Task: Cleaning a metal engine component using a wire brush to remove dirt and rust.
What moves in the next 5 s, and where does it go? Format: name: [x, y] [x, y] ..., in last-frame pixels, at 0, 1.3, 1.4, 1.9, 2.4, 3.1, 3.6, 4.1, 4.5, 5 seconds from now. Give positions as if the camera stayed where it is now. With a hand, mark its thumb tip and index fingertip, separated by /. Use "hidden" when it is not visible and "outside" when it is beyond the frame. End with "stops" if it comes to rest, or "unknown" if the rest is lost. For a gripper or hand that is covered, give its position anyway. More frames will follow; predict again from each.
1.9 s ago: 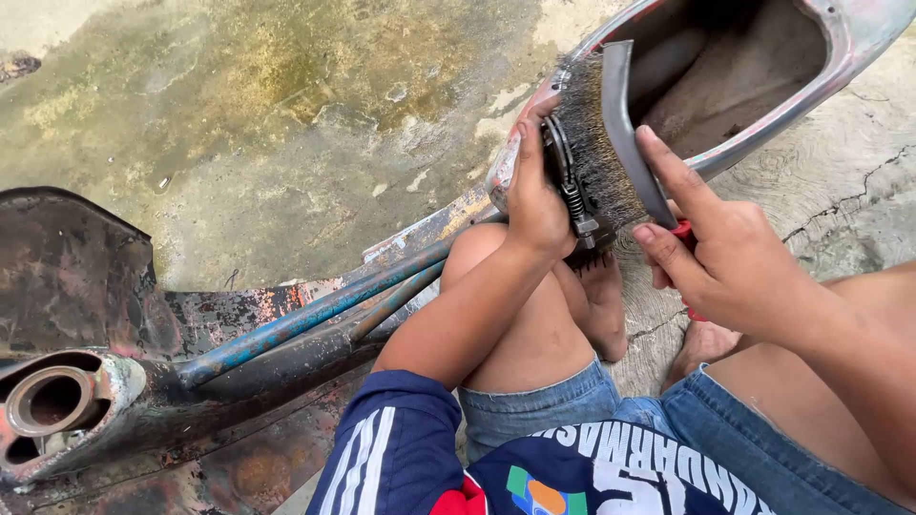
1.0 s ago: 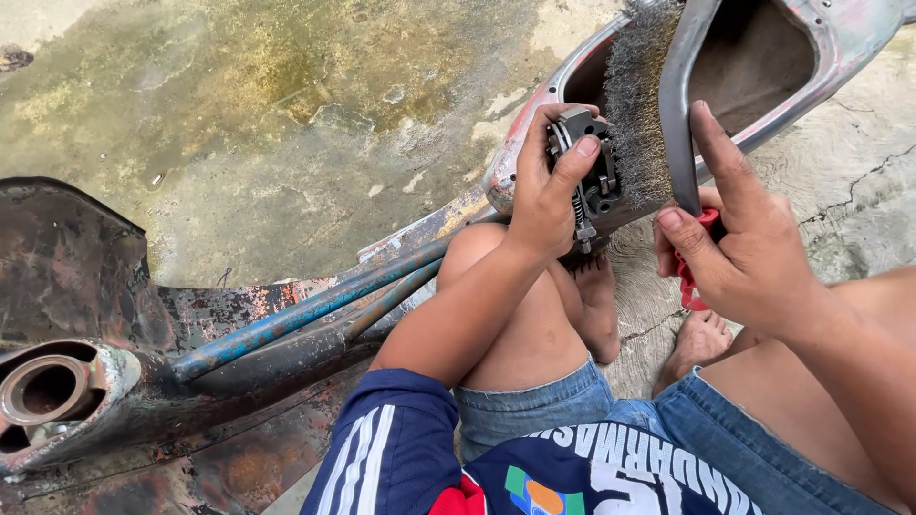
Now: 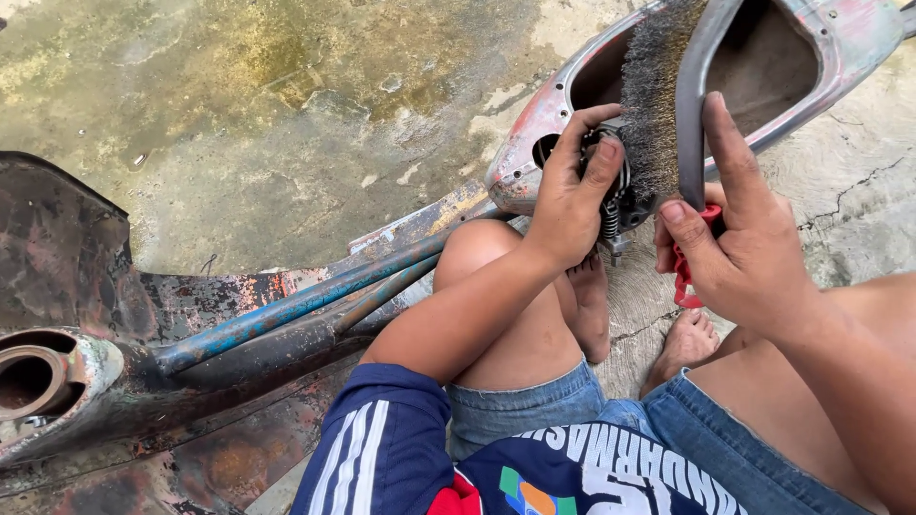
wire brush with red handle: [683, 136] [627, 143] [620, 148] [668, 144] [589, 171] [637, 114] [594, 180] [591, 171] [600, 160] [615, 155]
metal engine component with spring: [608, 179] [582, 176] [574, 174] [553, 142] [540, 153] [584, 179] [540, 153] [534, 154] [538, 154] [567, 163]
left hand: [613, 142]/[622, 115] [550, 117]/[580, 103] [542, 116]/[575, 100] [498, 97]/[533, 81] [501, 104]/[530, 85] [549, 124]/[584, 111] [502, 105]/[545, 90] [491, 104]/[528, 86] [493, 102]/[530, 83] [531, 109]/[566, 92]
right hand: [669, 205]/[716, 100] [636, 233]/[658, 134] [632, 238]/[648, 139] [687, 247]/[704, 140] [617, 251]/[614, 165] [640, 207]/[669, 103] [630, 267]/[620, 179] [624, 253]/[621, 164] [626, 240]/[625, 150] [629, 239]/[643, 147]

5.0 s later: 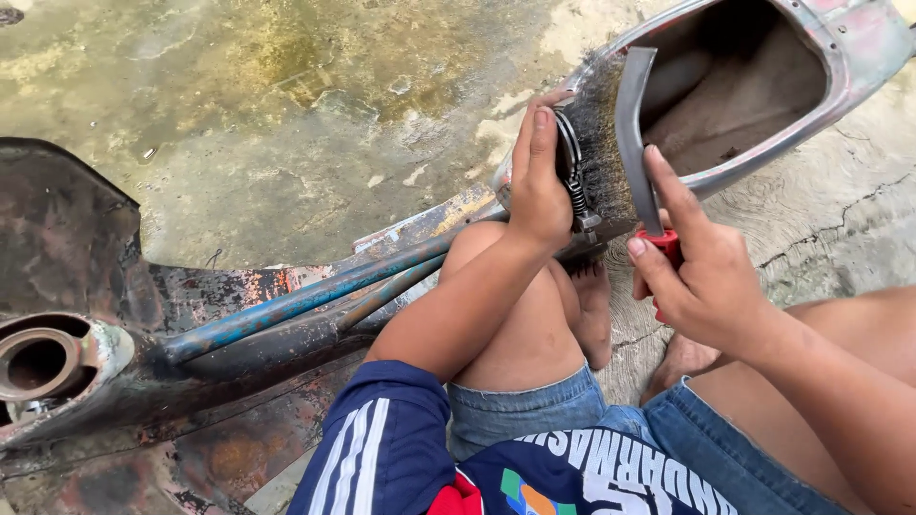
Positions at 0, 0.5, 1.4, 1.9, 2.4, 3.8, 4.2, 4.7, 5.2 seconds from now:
wire brush with red handle: [624, 160] [605, 190] [638, 164] [616, 174] [648, 144] [605, 181] [657, 132] [633, 168] [625, 161]
metal engine component with spring: [575, 167] [549, 152] [545, 138] [560, 157] [590, 163] [549, 171] [615, 201] [535, 139] [526, 140]
left hand: [541, 113]/[576, 98] [509, 102]/[552, 93] [501, 106]/[528, 80] [529, 112]/[560, 96] [551, 118]/[586, 102] [508, 125]/[600, 131] [580, 149]/[618, 142] [475, 108]/[525, 83] [470, 111]/[516, 86]
right hand: [635, 244]/[652, 153] [640, 271]/[634, 184] [661, 254]/[668, 163] [648, 260]/[644, 174] [662, 229]/[679, 142] [631, 269]/[633, 174] [659, 210]/[692, 120] [660, 268]/[668, 179] [663, 239]/[652, 159]

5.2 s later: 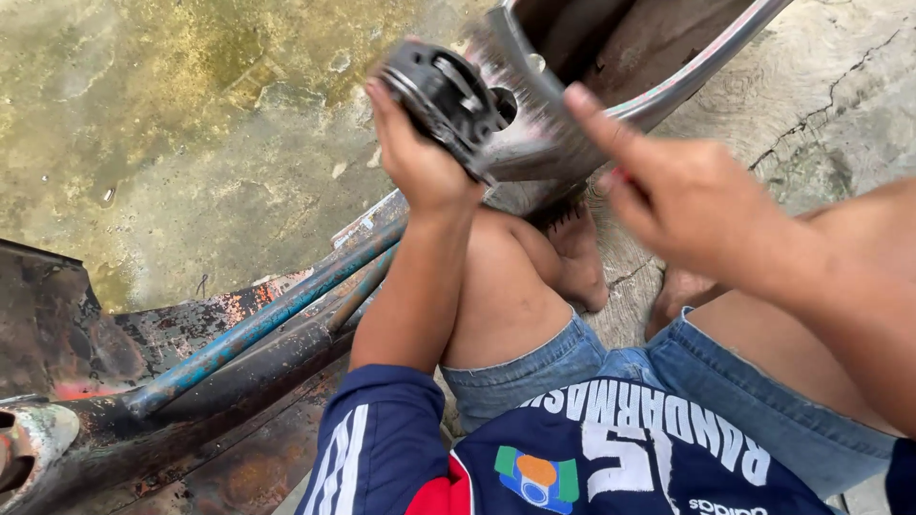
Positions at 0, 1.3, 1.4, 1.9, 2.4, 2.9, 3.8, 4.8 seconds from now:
wire brush with red handle: [551, 103] [542, 76] [529, 68] [558, 126] [610, 74] [563, 109] [576, 95] [611, 168]
metal engine component with spring: [441, 104] [486, 117] [474, 112] [470, 121] [548, 143] [501, 119] [517, 132] [474, 106]
left hand: [369, 87]/[414, 46] [416, 95]/[456, 64] [403, 85]/[441, 58] [402, 86]/[444, 58] [494, 95]/[540, 82] [439, 72]/[478, 55] [464, 83]/[507, 62] [412, 76]/[450, 46]
right hand: [610, 180]/[578, 95] [602, 157]/[585, 99] [583, 150]/[565, 87] [606, 205]/[595, 132] [624, 160]/[649, 68] [619, 196]/[596, 110] [612, 180]/[611, 94] [704, 226]/[640, 161]

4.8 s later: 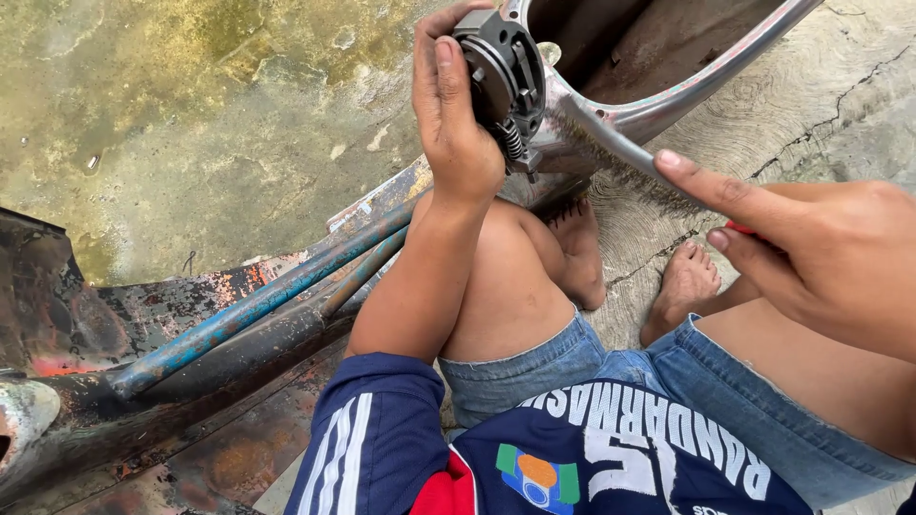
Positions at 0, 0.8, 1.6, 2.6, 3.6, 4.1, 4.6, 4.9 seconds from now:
wire brush with red handle: [637, 160] [645, 164] [687, 162] [673, 169] [659, 165] [657, 199] [688, 168] [656, 176]
metal engine component with spring: [504, 83] [534, 98] [553, 105] [554, 109] [532, 97] [540, 96] [544, 101] [546, 107]
left hand: [441, 44]/[483, 15] [485, 51]/[526, 27] [507, 57]/[550, 36] [510, 61]/[554, 38] [475, 45]/[527, 26] [484, 46]/[531, 29] [490, 44]/[539, 26] [502, 60]/[546, 38]
right hand: [728, 226]/[668, 155] [733, 229]/[669, 156] [781, 227]/[725, 153] [769, 233]/[704, 159] [746, 234]/[687, 160] [765, 264]/[692, 191] [786, 237]/[723, 161] [764, 239]/[686, 163]

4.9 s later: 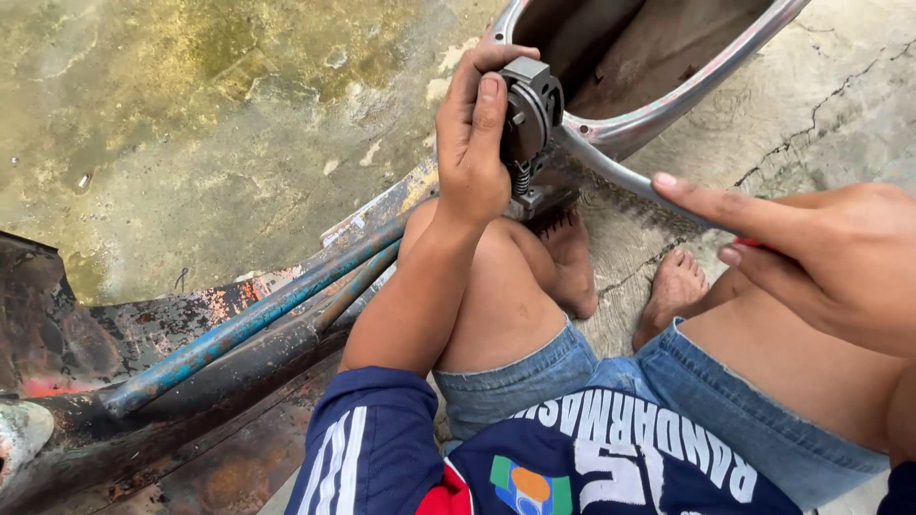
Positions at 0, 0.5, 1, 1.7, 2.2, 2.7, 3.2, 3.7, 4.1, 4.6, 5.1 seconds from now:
wire brush with red handle: [638, 189] [647, 187] [638, 190] [643, 203] [668, 180] [678, 194] [649, 188] [650, 182] [657, 202] [634, 176] [658, 205]
left hand: [488, 82]/[529, 61] [497, 77]/[540, 57] [486, 78]/[524, 58] [471, 78]/[513, 53] [494, 80]/[534, 63] [496, 80]/[536, 62] [510, 77]/[542, 57] [503, 80]/[543, 63] [496, 73]/[535, 57] stops
right hand: [742, 247]/[666, 176] [752, 247]/[677, 178] [745, 247]/[670, 186] [745, 262]/[675, 193] [768, 240]/[697, 174] [778, 255]/[715, 185] [754, 246]/[682, 179] [749, 243]/[684, 169] [759, 260]/[686, 192] [727, 234]/[666, 166] [757, 264]/[689, 195]

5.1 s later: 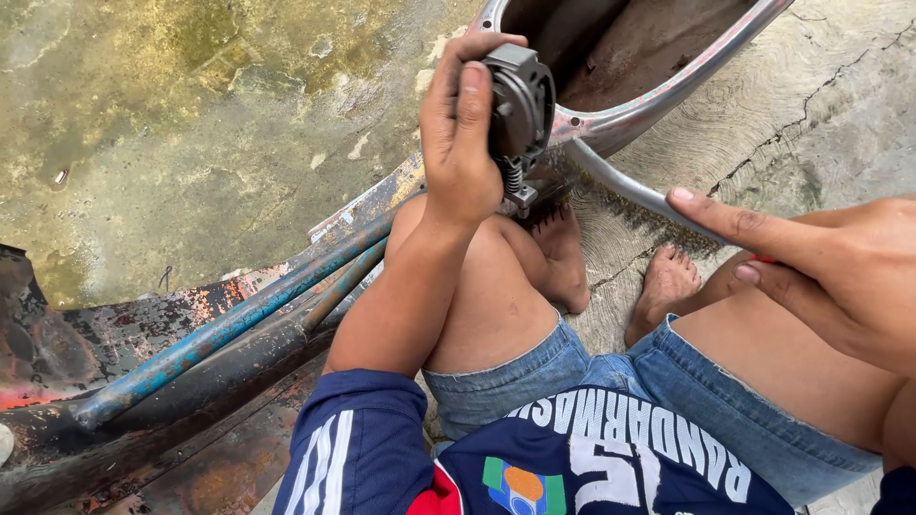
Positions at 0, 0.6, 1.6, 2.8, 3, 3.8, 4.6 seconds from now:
wire brush with red handle: [647, 203] [627, 170] [650, 197] [651, 185] [634, 177] [644, 185] [663, 195]
metal engine component with spring: [521, 117] [505, 114] [537, 133] [528, 130] stops
left hand: [473, 68]/[514, 49] [448, 71]/[493, 47] [497, 84]/[538, 62] [485, 80]/[532, 59] [477, 82]/[519, 60] [487, 82]/[532, 61] [479, 77]/[526, 60]
right hand: [748, 264]/[679, 192] [714, 235]/[661, 165] [751, 263]/[684, 191] [746, 246]/[681, 176] [728, 240]/[664, 166] [744, 250]/[680, 178] [763, 258]/[696, 187]

